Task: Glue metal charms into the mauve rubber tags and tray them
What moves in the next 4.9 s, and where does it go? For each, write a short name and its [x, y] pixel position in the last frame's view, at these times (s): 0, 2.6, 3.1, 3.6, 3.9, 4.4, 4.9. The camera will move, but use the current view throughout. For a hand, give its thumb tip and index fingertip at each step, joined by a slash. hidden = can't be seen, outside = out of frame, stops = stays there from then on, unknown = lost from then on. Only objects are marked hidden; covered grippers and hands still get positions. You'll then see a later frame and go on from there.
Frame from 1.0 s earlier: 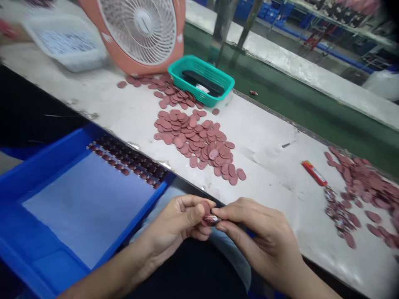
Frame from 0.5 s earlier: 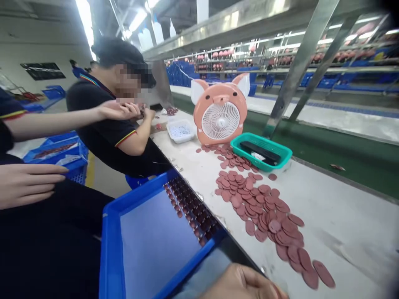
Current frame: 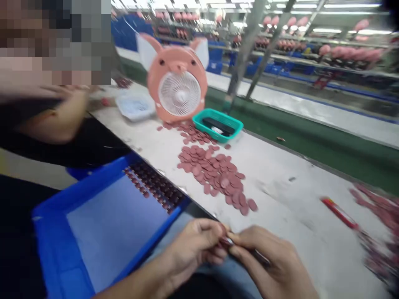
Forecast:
mauve rubber tag with metal charm: [225, 238] [134, 199] [150, 201] [151, 201] [153, 200] stops
clear plastic glue bottle: [276, 191] [276, 191] [276, 191] [276, 191] [276, 191] [284, 215] [246, 225]
left hand: [225, 229]/[229, 238] [135, 196]/[132, 198] [151, 200]/[148, 198] [153, 197]/[149, 197] [178, 195]/[174, 187] [211, 214]/[213, 219] [218, 231]/[221, 238]

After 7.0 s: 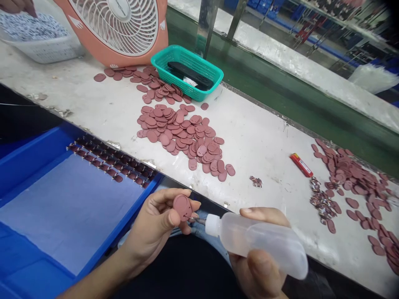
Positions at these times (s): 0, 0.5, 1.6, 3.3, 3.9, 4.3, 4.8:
clear plastic glue bottle: [259, 241] [266, 242] [259, 235] hidden [283, 177] stops
mauve oval rubber tag: [182, 208] [181, 206] [182, 207] [145, 173] [158, 208] [177, 213] [184, 209]
small metal charm: hidden hidden hidden hidden [199, 192] [194, 206] [194, 207]
left hand: [181, 218]/[187, 197] [182, 214]/[187, 194] [181, 213]/[186, 194] [137, 172]/[145, 167] [150, 207]/[169, 196] [171, 211]/[187, 205] [183, 203]/[190, 209]
right hand: [258, 250]/[246, 216] [263, 253]/[252, 214] [250, 242]/[247, 211] [267, 76]/[268, 81] [198, 196]/[193, 186] [192, 217]/[192, 205] [194, 215]/[194, 207]

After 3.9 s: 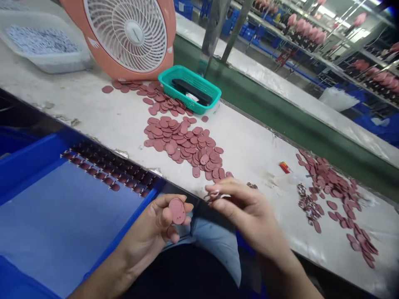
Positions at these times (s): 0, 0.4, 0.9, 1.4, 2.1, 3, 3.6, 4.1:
mauve oval rubber tag: [177, 211] [199, 216] [205, 211] [202, 208] [202, 212] [202, 212] [198, 211] [195, 208]
small metal charm: [214, 195] [208, 209] [208, 210] [206, 210] [207, 227] [204, 218] [200, 217] [197, 213]
left hand: [174, 209]/[183, 201] [193, 212]/[199, 209] [201, 206]/[202, 213] [200, 202]/[202, 208] [204, 214]/[203, 215] [203, 211]/[204, 213] [203, 214]/[198, 209] [198, 208]/[196, 204]
right hand: [213, 199]/[209, 190] [207, 219]/[208, 207] [208, 217]/[208, 210] [208, 216]/[208, 213] [213, 227]/[208, 226] [209, 222]/[203, 216] [203, 222]/[201, 222] [202, 217]/[200, 219]

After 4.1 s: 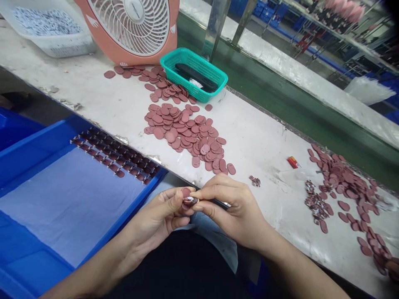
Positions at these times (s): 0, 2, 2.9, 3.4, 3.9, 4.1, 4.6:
clear plastic glue bottle: [284, 175] [284, 175] [246, 203] [220, 235] [218, 204] [215, 203] [256, 199]
mauve oval rubber tag: [185, 194] [129, 175] stops
mauve oval rubber tag: hidden hidden hidden hidden [193, 225] [191, 222] [182, 191]
left hand: [191, 195]/[192, 192] [131, 174]/[124, 165] [206, 190]/[204, 191] [200, 209]/[195, 208] [188, 239]/[190, 221] [185, 239]/[190, 215] [177, 187]/[188, 185]
right hand: [194, 204]/[192, 207] [330, 202]/[353, 193] [228, 202]/[239, 191] [199, 233]/[208, 227] [196, 229]/[207, 205] [196, 219]/[205, 197] [242, 202]/[249, 184]

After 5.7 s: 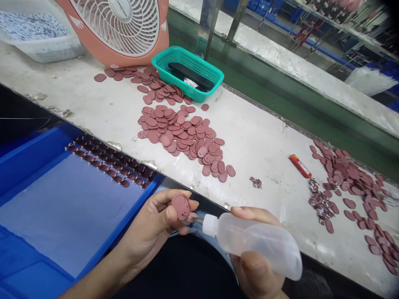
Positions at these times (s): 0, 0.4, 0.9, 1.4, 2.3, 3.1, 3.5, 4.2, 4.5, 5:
clear plastic glue bottle: [256, 241] [256, 244] [258, 244] [267, 244] [310, 158] [279, 167] stops
mauve oval rubber tag: [180, 207] [179, 207] [180, 209] [180, 211] [171, 196] [182, 208] [192, 218] [192, 216] [192, 215] [189, 232]
small metal charm: hidden hidden hidden hidden hidden [255, 184] [210, 214] [202, 220] [200, 224] [197, 260]
left hand: [179, 208]/[186, 197] [179, 211]/[186, 198] [178, 212]/[186, 198] [182, 214]/[186, 200] [179, 195]/[173, 182] [182, 204]/[189, 199] [191, 212]/[199, 215] [195, 207]/[199, 215] [195, 210]/[198, 221] [194, 245]/[197, 236]
right hand: [252, 255]/[239, 213] [247, 260]/[237, 215] [249, 250]/[241, 215] [263, 253]/[247, 215] [292, 160]/[292, 151] [256, 186]/[256, 184] [208, 223]/[209, 211] [202, 228]/[203, 226] [204, 229]/[202, 232] [208, 257]/[194, 254]

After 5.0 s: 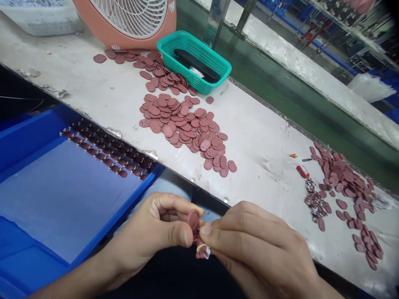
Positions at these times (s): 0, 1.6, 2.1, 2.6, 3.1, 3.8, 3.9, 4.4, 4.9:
mauve oval rubber tag: [194, 223] [205, 196] [197, 198] [194, 165] [155, 175] [130, 181] [130, 181] hidden hidden
small metal charm: [202, 250] [204, 204] [201, 207] [185, 177] [140, 180] hidden hidden hidden hidden
left hand: [201, 235]/[201, 227] [225, 186]/[226, 184] [200, 194]/[202, 199] [193, 186]/[182, 180] [149, 181]/[149, 180] [128, 180]/[126, 179] [128, 180]/[125, 179] [144, 171]/[142, 164] [191, 185]/[205, 189]
right hand: [212, 248]/[200, 244] [243, 216]/[214, 200] [205, 214]/[200, 208] [194, 184]/[192, 174] [181, 204]/[174, 201] [217, 196]/[212, 195] [217, 195]/[214, 193] [292, 180]/[308, 176] [282, 162]/[280, 163]

